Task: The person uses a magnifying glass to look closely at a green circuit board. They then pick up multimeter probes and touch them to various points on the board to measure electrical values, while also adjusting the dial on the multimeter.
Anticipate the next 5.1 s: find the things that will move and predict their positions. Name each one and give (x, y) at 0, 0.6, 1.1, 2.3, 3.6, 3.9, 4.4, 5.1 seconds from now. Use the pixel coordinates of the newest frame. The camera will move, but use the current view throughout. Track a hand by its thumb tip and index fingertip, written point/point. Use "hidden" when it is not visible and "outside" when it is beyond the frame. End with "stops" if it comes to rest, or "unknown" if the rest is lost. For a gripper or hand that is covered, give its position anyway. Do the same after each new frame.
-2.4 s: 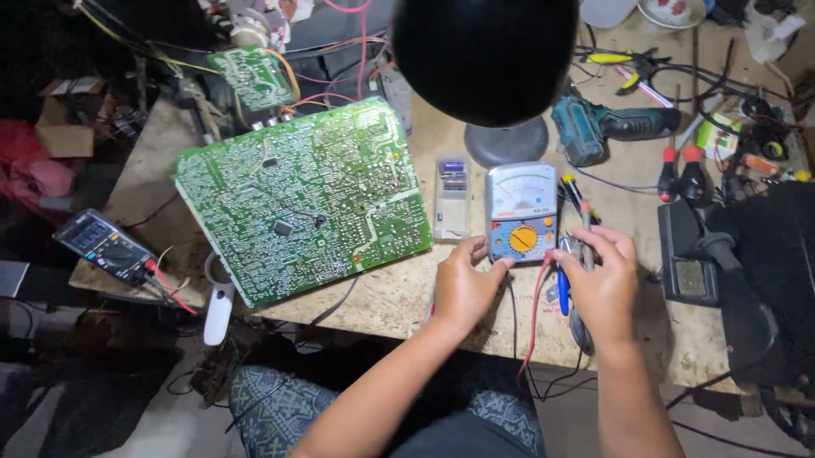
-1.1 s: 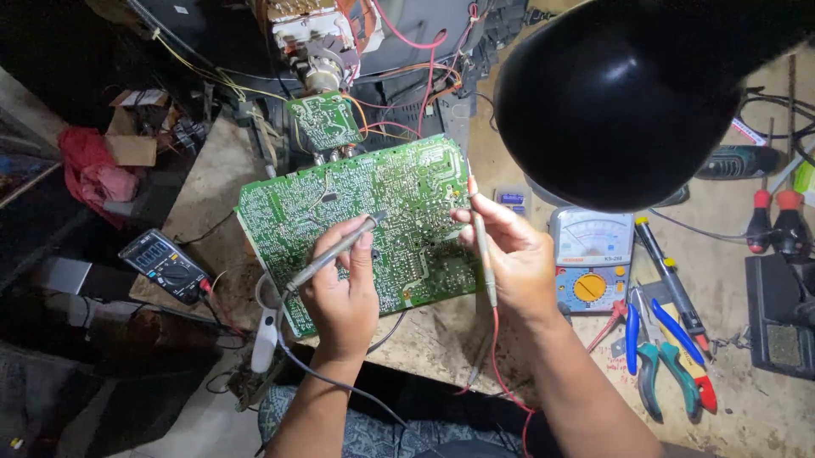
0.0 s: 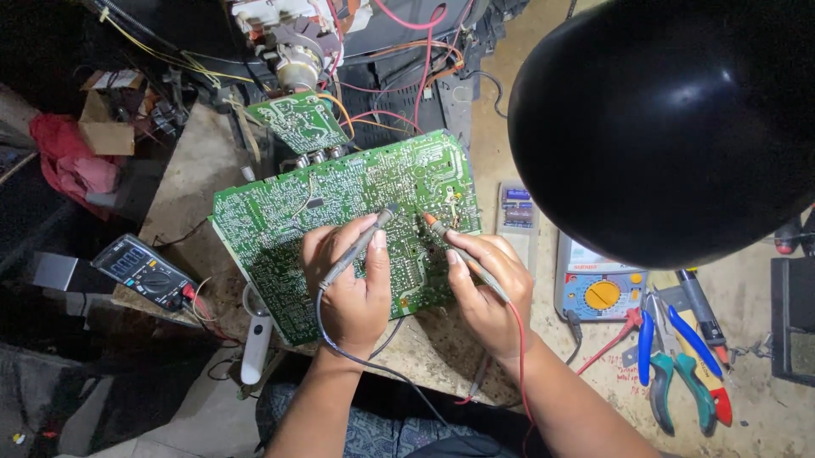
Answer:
grey multimeter probe with black tip and lead: (357, 249) (365, 245) (368, 241) (371, 241) (374, 242) (375, 242) (375, 238) (385, 381)
grey multimeter probe with red tip and lead: (466, 258) (466, 259) (466, 256) (468, 258) (462, 255) (464, 255) (463, 255) (483, 409)
left hand: (376, 233)/(376, 216) (384, 231)/(383, 212) (386, 228)/(385, 209) (388, 228)/(387, 210) (390, 225)/(390, 209) (391, 226)/(390, 211) (390, 223)/(393, 206) (420, 349)/(407, 348)
right hand: (451, 253)/(448, 239) (452, 254)/(449, 239) (452, 252)/(449, 238) (455, 253)/(450, 238) (449, 252)/(445, 233) (448, 252)/(444, 232) (447, 252)/(444, 233) (472, 415)/(468, 397)

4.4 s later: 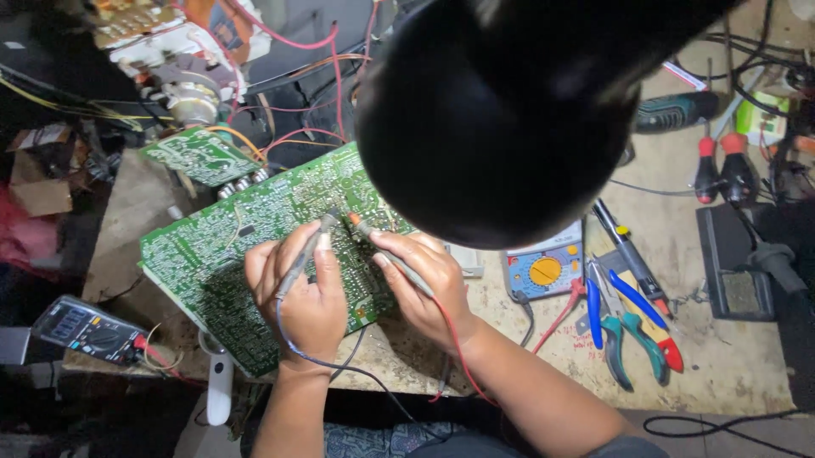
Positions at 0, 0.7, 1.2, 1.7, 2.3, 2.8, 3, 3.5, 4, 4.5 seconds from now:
grey multimeter probe with black tip and lead: (306, 256) (338, 394) (356, 420) outside outside (295, 455) outside outside (295, 441) (310, 427)
grey multimeter probe with red tip and lead: (392, 257) (433, 403) (473, 449) outside outside outside outside outside (400, 446) (415, 436)
left hand: (319, 238)/(318, 221) (370, 356)/(357, 357) (427, 369)/(393, 376) (403, 426)/(362, 430) (369, 416)/(333, 422) (361, 408)/(328, 413) (361, 413)/(328, 418) (345, 418)/(313, 425) (353, 392)/(325, 402) (370, 376)/(342, 386)
right hand: (377, 257)/(371, 240) (423, 410)/(417, 394) (466, 453)/(454, 445) (546, 280)/(558, 291) (546, 281)/(564, 282) (546, 276)/(550, 283) (533, 271)/(546, 289) (556, 288)/(554, 279) (528, 300)/(530, 294) (573, 258)/(575, 251)

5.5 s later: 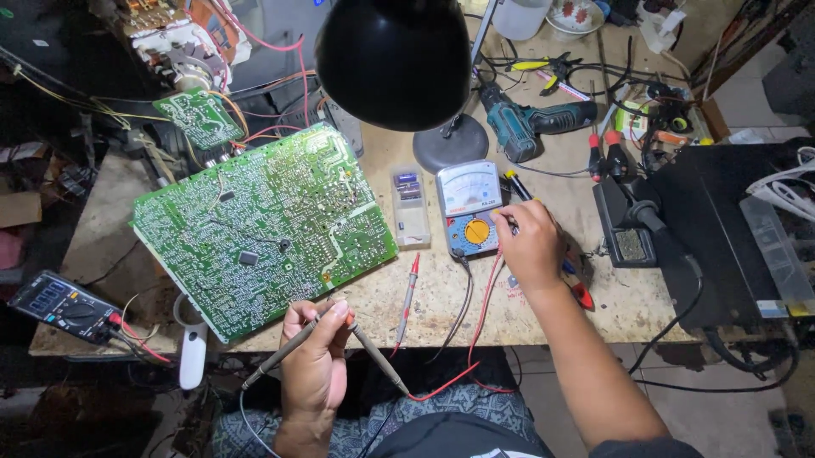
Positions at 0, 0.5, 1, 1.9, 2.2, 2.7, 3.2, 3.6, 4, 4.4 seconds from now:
grey multimeter probe with black tip and lead: (288, 347) (284, 346) (281, 350) (279, 359) (279, 359) (285, 348) (286, 327) (245, 253) (272, 217) (275, 220)
grey multimeter probe with red tip and lead: (377, 356) (374, 355) (374, 355) (375, 362) (375, 362) (382, 356) (374, 323) (384, 209) (397, 187) (390, 192)
left hand: (340, 309)/(314, 316) (336, 308)/(311, 317) (335, 307)/(312, 316) (334, 314)/(309, 324) (333, 314)/(309, 323) (339, 307)/(314, 314) (315, 296)/(305, 295) (274, 226)/(269, 219) (296, 195)/(289, 190) (299, 206)/(300, 204)
right hand: (496, 215)/(501, 211) (479, 236)/(480, 230) (481, 239)/(480, 244) (482, 239)/(485, 254) (479, 242)/(478, 241) (385, 342)/(380, 315) (357, 321)/(345, 300) (361, 196)/(362, 175) (377, 176)/(378, 166) (372, 183)/(372, 176)

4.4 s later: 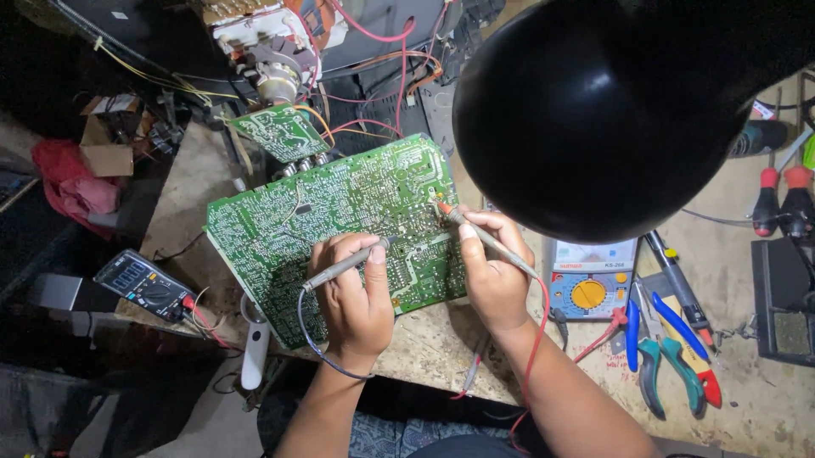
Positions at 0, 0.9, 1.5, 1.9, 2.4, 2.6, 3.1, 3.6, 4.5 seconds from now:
grey multimeter probe with black tip and lead: (346, 263) (365, 260) (346, 255) (347, 252) (343, 252) (344, 250) (345, 250) (349, 244) (352, 239)
grey multimeter probe with red tip and lead: (486, 239) (485, 239) (477, 243) (471, 239) (455, 252) stops
left hand: (376, 249)/(377, 245) (387, 244)/(389, 242) (359, 241)/(359, 231) (366, 233)/(360, 225) (363, 234)/(358, 229) (365, 233)/(359, 227) (366, 231)/(363, 223) (368, 227)/(364, 219) (372, 221)/(366, 213)
right hand: (465, 225)/(466, 215) (472, 231)/(469, 216) (461, 234)/(459, 222) (456, 234)/(456, 221) (437, 246)/(435, 235) stops

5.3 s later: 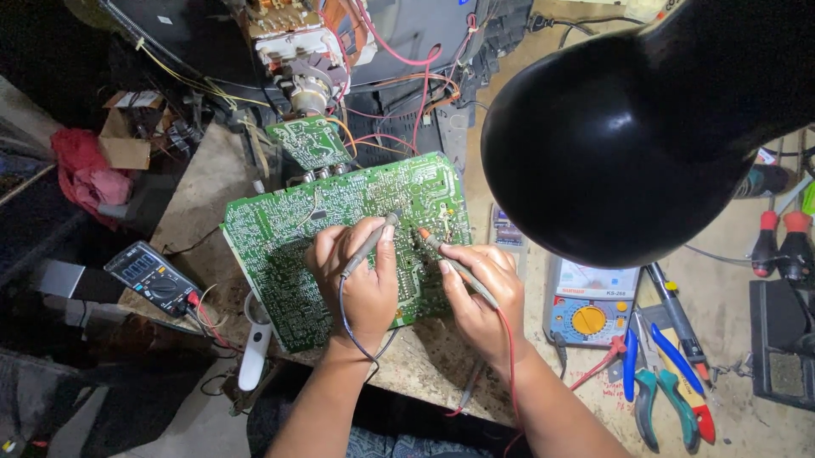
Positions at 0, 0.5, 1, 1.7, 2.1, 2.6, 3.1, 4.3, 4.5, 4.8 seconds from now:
left hand: (387, 229)/(383, 220) (389, 227)/(385, 220) (390, 228)/(385, 220) (391, 228)/(387, 220) (389, 230)/(385, 222) (388, 234)/(382, 226) (387, 235)/(382, 226) (385, 241)/(380, 233) stops

